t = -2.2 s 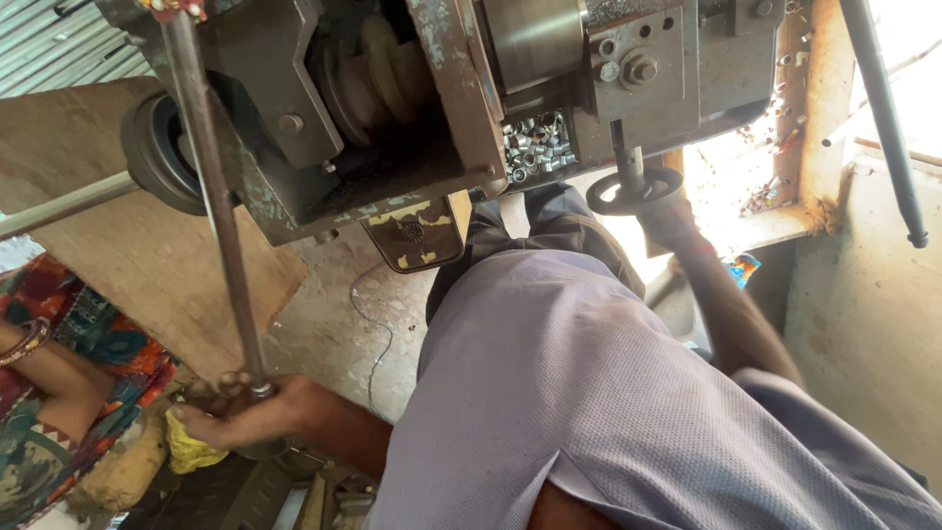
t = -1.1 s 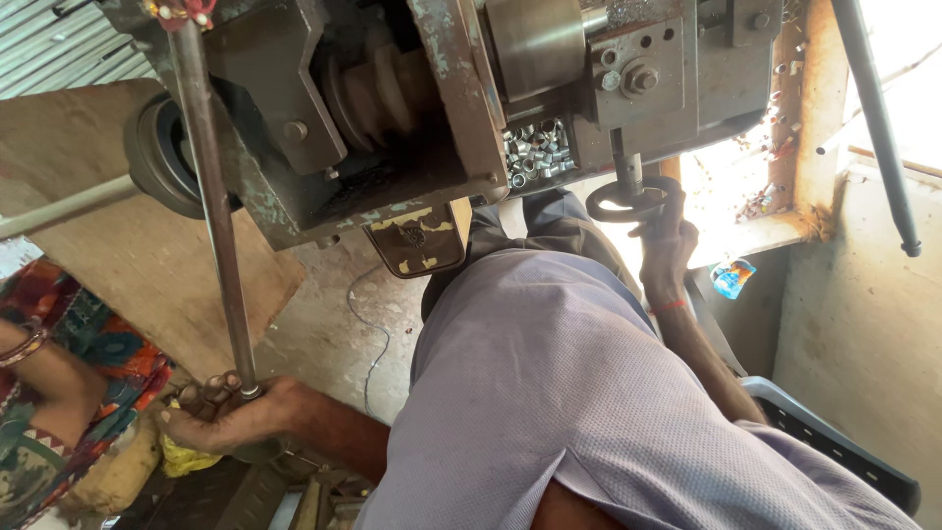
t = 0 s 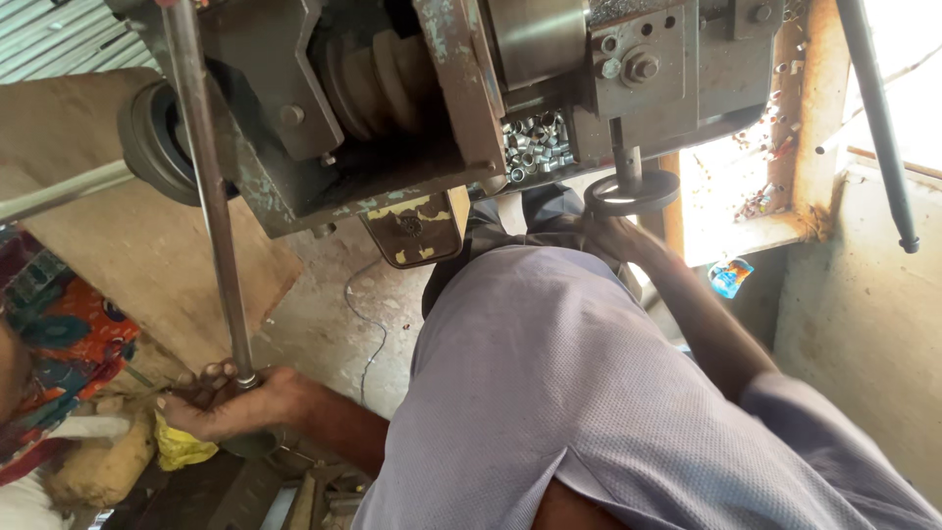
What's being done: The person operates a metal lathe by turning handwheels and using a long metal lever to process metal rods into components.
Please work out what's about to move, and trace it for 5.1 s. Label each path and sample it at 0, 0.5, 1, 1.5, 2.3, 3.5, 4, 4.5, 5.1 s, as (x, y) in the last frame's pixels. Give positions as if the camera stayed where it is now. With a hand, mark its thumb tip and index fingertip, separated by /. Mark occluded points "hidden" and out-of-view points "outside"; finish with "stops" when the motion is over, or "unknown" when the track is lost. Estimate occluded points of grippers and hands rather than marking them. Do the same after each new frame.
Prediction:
long steel lever: (215, 197) (226, 196) (216, 196) (213, 197) (210, 193) (219, 198) (220, 199) (238, 208) (245, 213)
left hand: (160, 404)/(183, 385) (172, 413)/(192, 384) (153, 409)/(181, 384) (151, 409)/(175, 386) (152, 406)/(182, 384) (160, 409)/(178, 384) (167, 421)/(181, 382) (192, 417)/(167, 396) (249, 377)/(191, 412)
right hand: (591, 219)/(588, 221) (569, 203)/(579, 209) (597, 207)/(595, 197) (676, 189)/(642, 216) (658, 196)/(639, 215) (664, 199)/(635, 201) (702, 194)/(657, 225) (672, 201)/(663, 188) (601, 214)/(601, 205)

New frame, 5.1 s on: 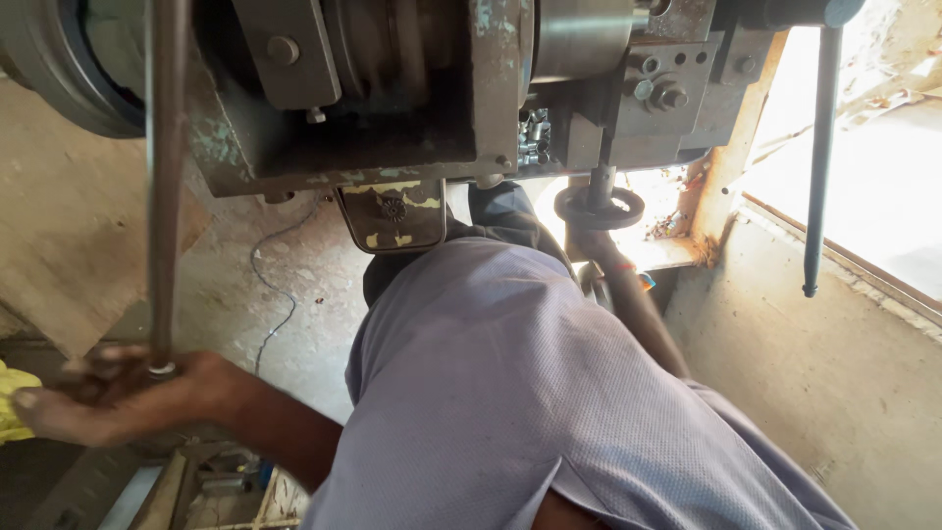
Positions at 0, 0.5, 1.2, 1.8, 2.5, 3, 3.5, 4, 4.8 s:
long steel lever: (165, 155) (163, 150) (154, 146) (145, 140) (144, 139) (140, 136) (136, 135) (139, 136) (120, 123)
left hand: (150, 358)/(66, 400) (141, 351)/(41, 397) (58, 420)/(41, 365) (83, 393)/(25, 376) (82, 390)/(32, 383) (27, 422)/(49, 364) (30, 408)/(54, 363) (31, 411)/(30, 359) (0, 399)/(39, 358)
right hand: (553, 218)/(552, 209) (565, 210)/(560, 195) (659, 214)/(614, 240) (601, 205)/(597, 203) (570, 219)/(541, 230) (592, 215)/(574, 228) (652, 219)/(601, 239) (545, 211)/(544, 202) (542, 209)/(555, 202)

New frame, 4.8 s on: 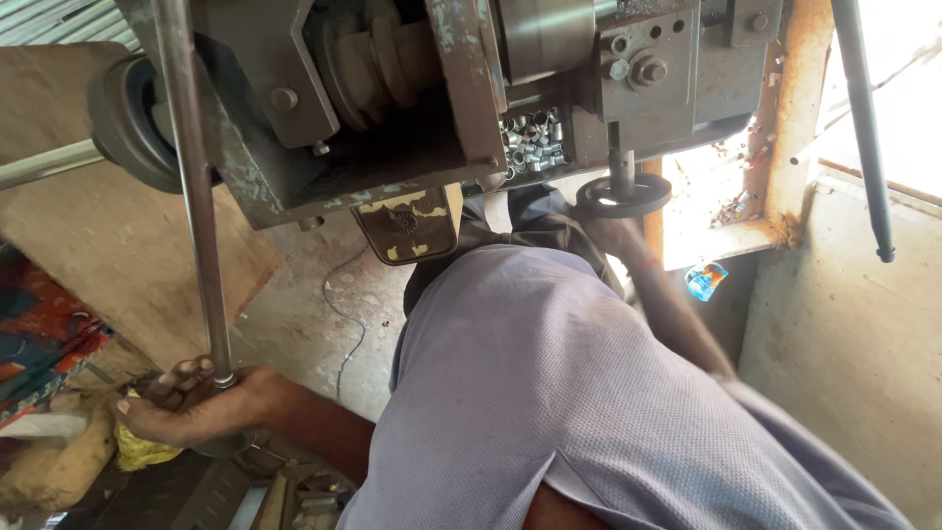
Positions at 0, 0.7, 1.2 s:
left hand: (122, 416)/(150, 382) (144, 416)/(141, 380) (135, 411)/(146, 381)
right hand: (578, 208)/(590, 199) (678, 201)/(634, 208) (628, 206)/(613, 219)

